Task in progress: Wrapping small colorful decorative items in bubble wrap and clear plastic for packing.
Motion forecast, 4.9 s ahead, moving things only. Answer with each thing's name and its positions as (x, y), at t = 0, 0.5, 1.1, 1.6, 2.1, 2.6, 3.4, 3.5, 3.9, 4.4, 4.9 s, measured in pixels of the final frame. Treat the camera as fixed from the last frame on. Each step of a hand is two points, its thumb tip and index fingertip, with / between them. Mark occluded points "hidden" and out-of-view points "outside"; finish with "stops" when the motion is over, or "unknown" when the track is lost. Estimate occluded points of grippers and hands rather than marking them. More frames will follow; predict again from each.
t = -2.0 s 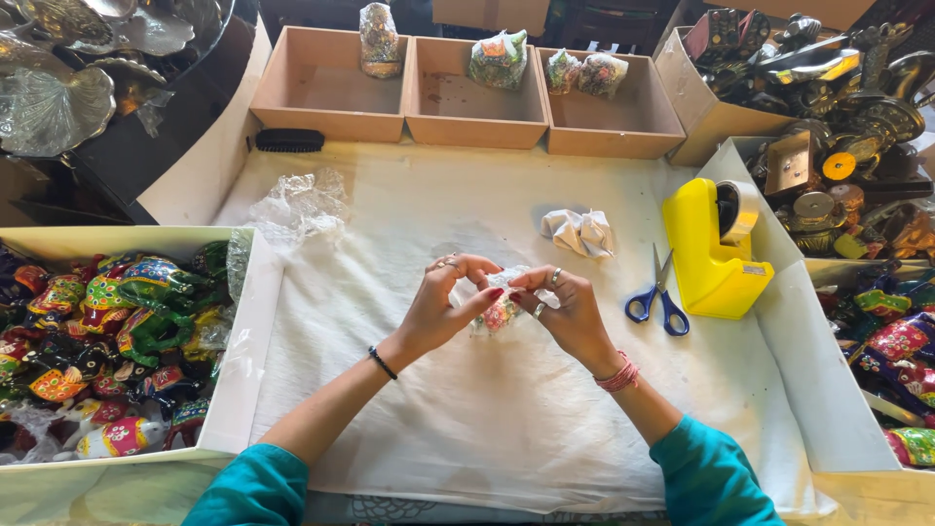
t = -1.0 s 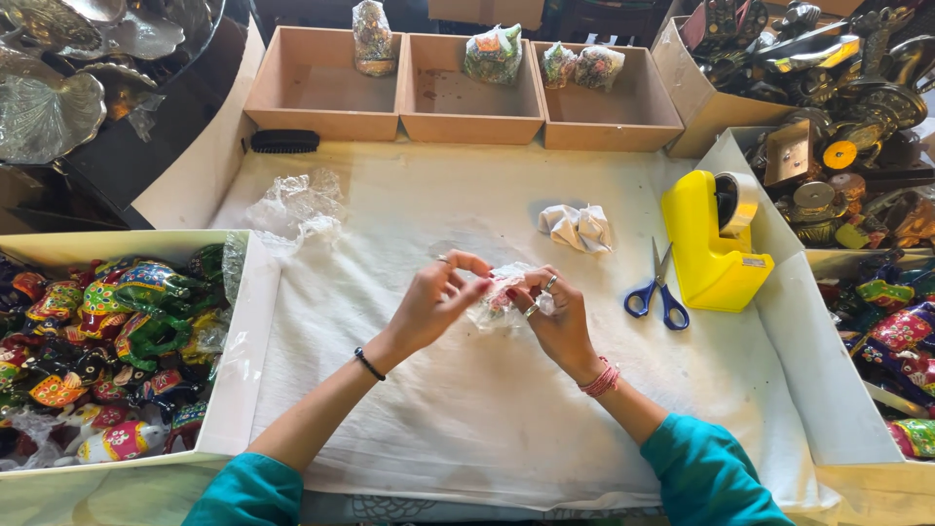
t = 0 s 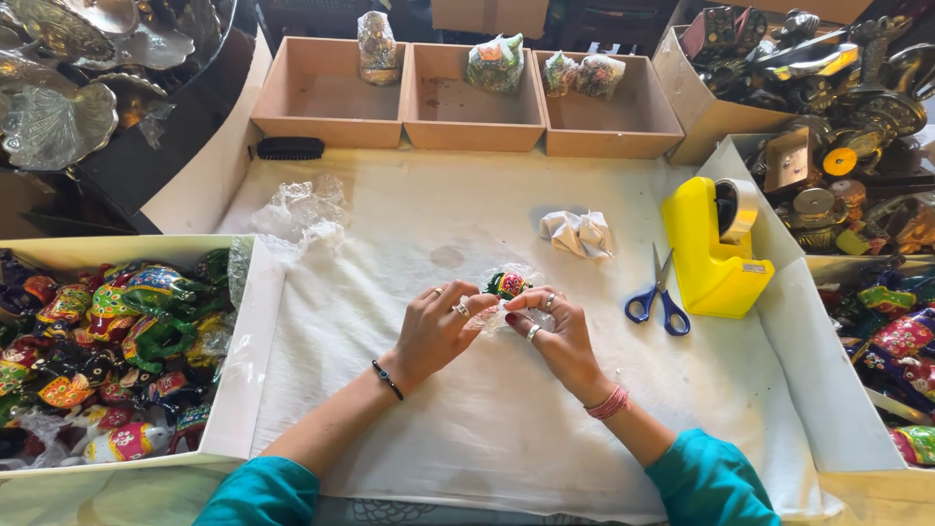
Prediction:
bubble wrap sheet: (501, 304) (498, 306) (498, 310) (497, 317) (504, 321) (508, 323) (502, 324) (500, 323) (495, 318) (490, 307) (494, 325)
clear plastic piece: hidden hidden hidden (505, 323) (522, 335) (525, 342) (512, 339) (506, 337) (503, 330) (472, 292) (500, 353)
left hand: (482, 322)/(491, 302) (489, 321)/(496, 309) (492, 324)/(496, 311) (488, 320)/(496, 310) (505, 318)/(498, 304) (505, 311)/(509, 307) (500, 302)/(505, 300) (499, 296)/(505, 297) (504, 291)/(506, 292) (446, 255)/(463, 261) (505, 307)/(510, 293)
right hand: (513, 321)/(509, 308) (515, 321)/(514, 309) (513, 319)/(514, 307) (516, 330)/(519, 322) (538, 298)/(536, 289) (545, 317)/(541, 295) (516, 307)/(516, 293) (516, 305)/(512, 291) (515, 314)/(511, 304) (525, 323)/(526, 318) (522, 310)/(539, 282)

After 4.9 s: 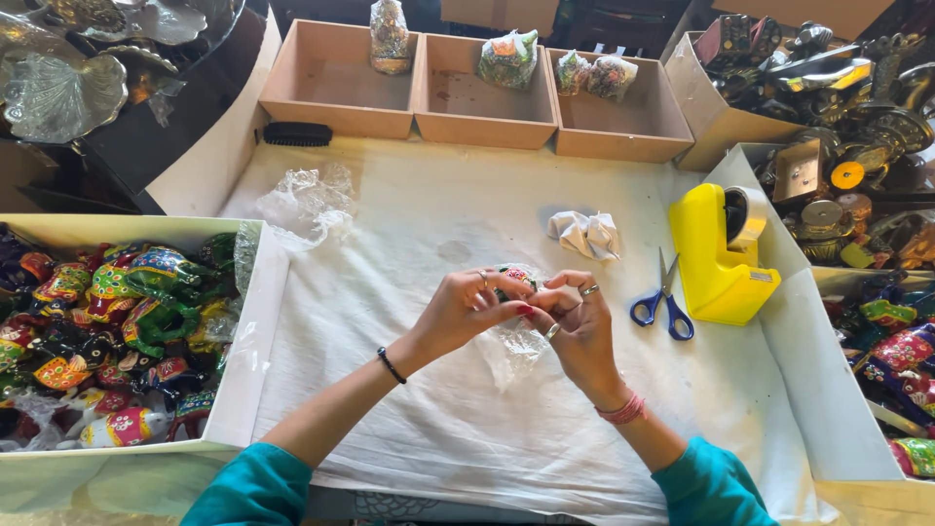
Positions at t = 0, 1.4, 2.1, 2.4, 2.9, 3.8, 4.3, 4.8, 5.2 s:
small green and red painted figurine: (514, 282) (514, 282) (514, 282) (514, 282) (514, 288) (483, 318) (515, 296) (518, 308) (518, 306)
bubble wrap sheet: (514, 324) (473, 336) (472, 341) (472, 341) (472, 341) (472, 341) (492, 326) (521, 304) (516, 305)
clear plastic piece: (511, 352) (302, 183) (310, 182) (295, 185) (310, 199) stops
left hand: (518, 306)/(523, 293) (338, 197)/(338, 196) (347, 216)/(327, 191) (351, 201)/(346, 177) (478, 298)/(487, 256) (410, 329)/(403, 308) (424, 349)/(428, 347) (483, 291)/(492, 279) (490, 309)/(490, 280)
right hand: (533, 310)/(552, 282) (497, 350)/(495, 343) (494, 352)/(493, 345) (494, 348)/(494, 344) (526, 304)/(539, 272) (507, 330)/(484, 303) (518, 314)/(520, 282) (526, 324)/(507, 295) (528, 322)/(511, 293)

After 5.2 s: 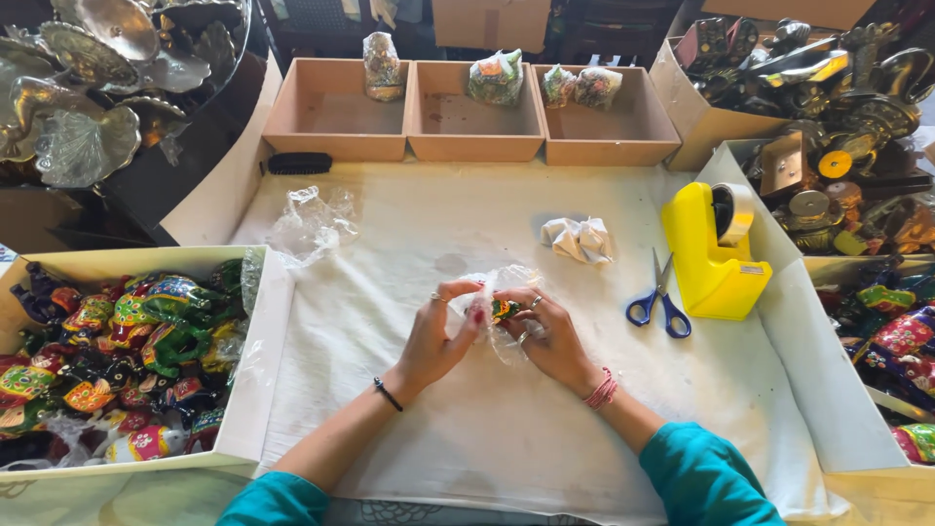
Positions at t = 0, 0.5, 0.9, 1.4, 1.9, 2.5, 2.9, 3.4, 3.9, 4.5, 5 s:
small green and red painted figurine: (503, 310) (484, 317) (495, 301) (482, 315) (489, 309) (492, 317) (493, 343) (486, 342) (488, 343) (490, 344) (505, 358)
bubble wrap sheet: (494, 307) (482, 304) (476, 326) (485, 318) (499, 321) (488, 308) (481, 311) (478, 317) (470, 314) (479, 319) (485, 316)
left hand: (477, 314)/(475, 286) (447, 291)/(439, 272) (450, 317)/(426, 281) (452, 299)/(447, 276) (486, 312)/(483, 272) (491, 342)/(486, 295) (484, 331)/(478, 324) (451, 295)/(440, 283) (488, 362)/(499, 319) (498, 362)/(497, 328) (510, 379)/(511, 335)
right hand: (518, 326)/(498, 298) (504, 333)/(491, 308) (498, 323)/(511, 296) (482, 340)/(492, 308) (519, 323)/(515, 314) (516, 330)/(507, 312) (518, 320)/(511, 311) (511, 320)/(507, 312) (518, 312)/(510, 315) (520, 295)/(526, 283) (514, 292)/(516, 289)

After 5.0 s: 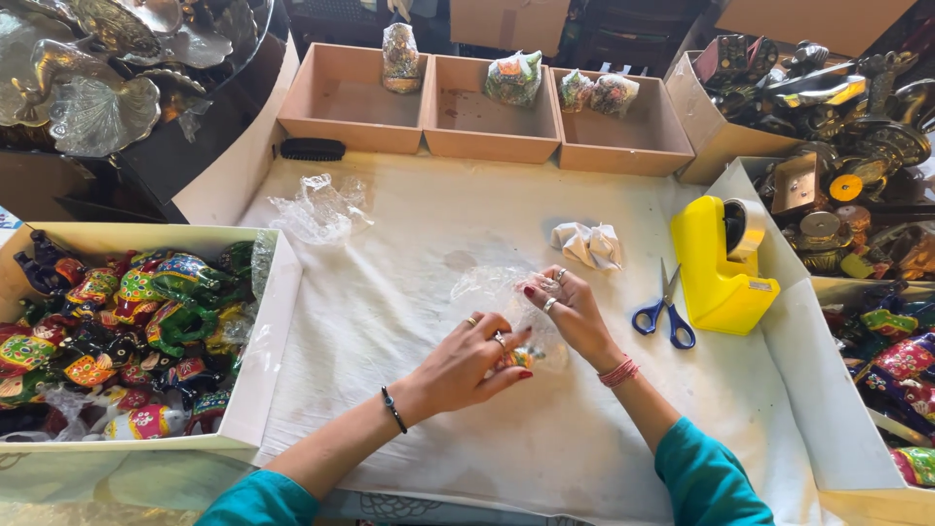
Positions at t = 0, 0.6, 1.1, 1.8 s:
small green and red painted figurine: (519, 355) (512, 333) (501, 336) (505, 327)
bubble wrap sheet: (505, 311) (494, 307) (509, 333) (518, 324)
left hand: (524, 377)/(527, 333) (515, 351)/(504, 312) (506, 357)/(495, 312) (478, 326)/(483, 322)
right hand: (529, 290)/(531, 287) (531, 308)/(525, 294) (514, 366)/(511, 332) (525, 335)/(519, 317)

